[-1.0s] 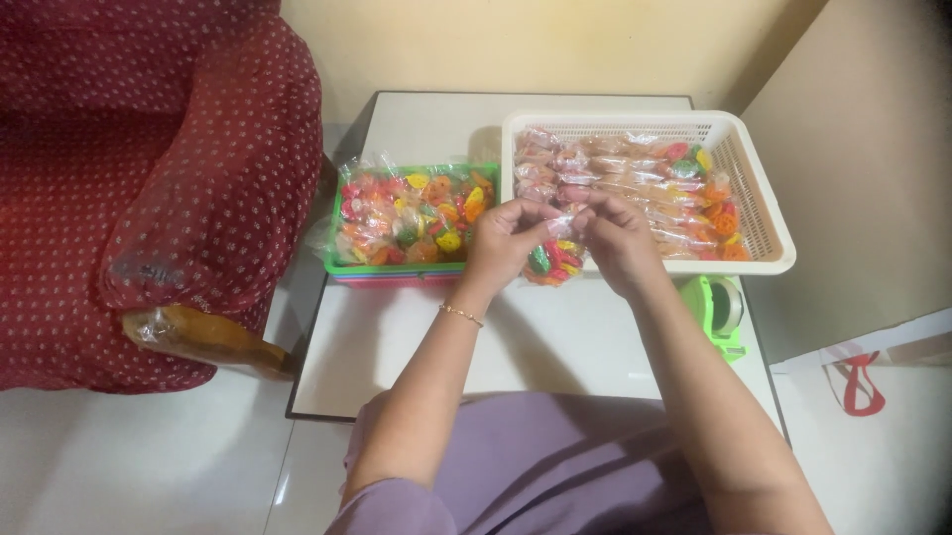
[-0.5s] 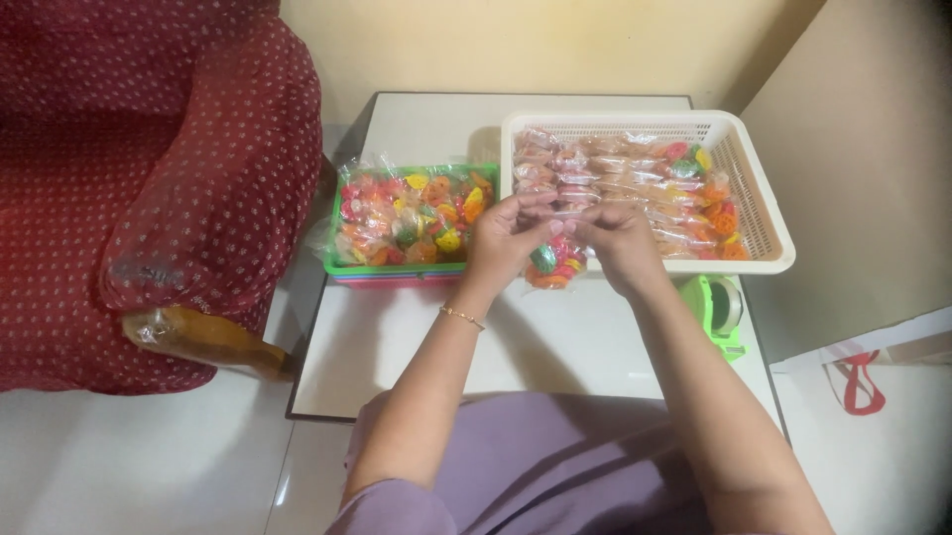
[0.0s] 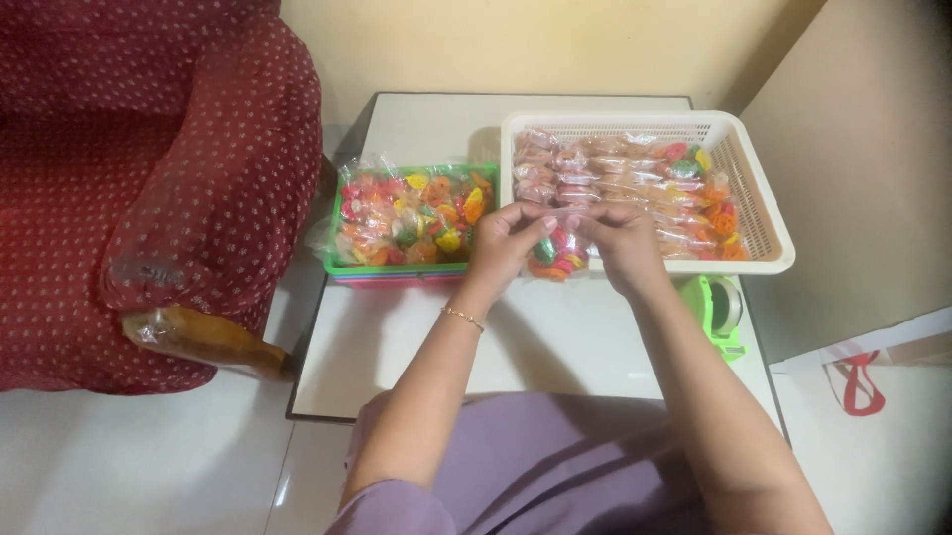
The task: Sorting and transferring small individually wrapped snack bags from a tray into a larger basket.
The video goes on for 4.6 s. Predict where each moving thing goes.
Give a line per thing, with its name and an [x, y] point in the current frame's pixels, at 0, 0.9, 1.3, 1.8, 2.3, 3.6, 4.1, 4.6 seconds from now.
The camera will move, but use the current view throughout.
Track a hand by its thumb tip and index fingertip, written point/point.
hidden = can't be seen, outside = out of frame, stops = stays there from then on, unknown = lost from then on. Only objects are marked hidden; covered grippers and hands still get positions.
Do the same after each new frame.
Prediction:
clear bag of colorful snacks: [556, 253] [558, 254] [560, 253] [558, 238] [556, 231] [594, 232] [658, 279] [666, 285]
left hand: [554, 223]/[553, 210] [554, 227]/[561, 214] [557, 223]/[562, 232] [545, 214]/[552, 220] [559, 206]/[548, 191] [576, 215]/[573, 207] [657, 262]/[655, 254] [664, 271]/[664, 263]
right hand: [571, 223]/[574, 216] [573, 229]/[567, 223] [585, 229]/[571, 228] [567, 222]/[565, 207] [561, 216]/[565, 208] [652, 195]/[645, 198] [719, 306]/[723, 304] [722, 326]/[732, 330]

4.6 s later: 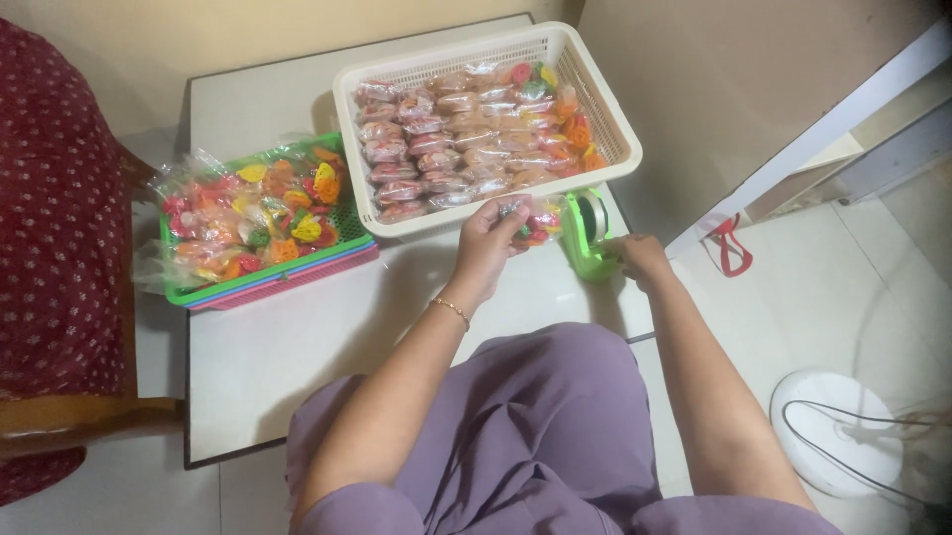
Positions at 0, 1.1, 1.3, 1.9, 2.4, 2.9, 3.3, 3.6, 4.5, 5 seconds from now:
clear bag of colorful snacks: [534, 221] [531, 215] [532, 212] [522, 205] [497, 197] [495, 191] [492, 189] [469, 187] [431, 174] [423, 193]
left hand: [527, 208]/[528, 199] [520, 201]/[522, 191] [521, 199]/[522, 191] [511, 195]/[510, 186] [498, 188]/[491, 175] [494, 191]/[492, 176] [493, 191]/[492, 174] [465, 178]/[468, 164] [417, 190]/[386, 158] [421, 205]/[404, 191]
right hand: [606, 242]/[619, 242] [615, 259]/[625, 256] [618, 259]/[620, 259] [639, 250]/[637, 247] [539, 206]/[544, 165] [509, 190]/[536, 142] [500, 182]/[527, 149] [475, 173]/[499, 141] [421, 201]/[428, 157] [428, 205]/[432, 191]

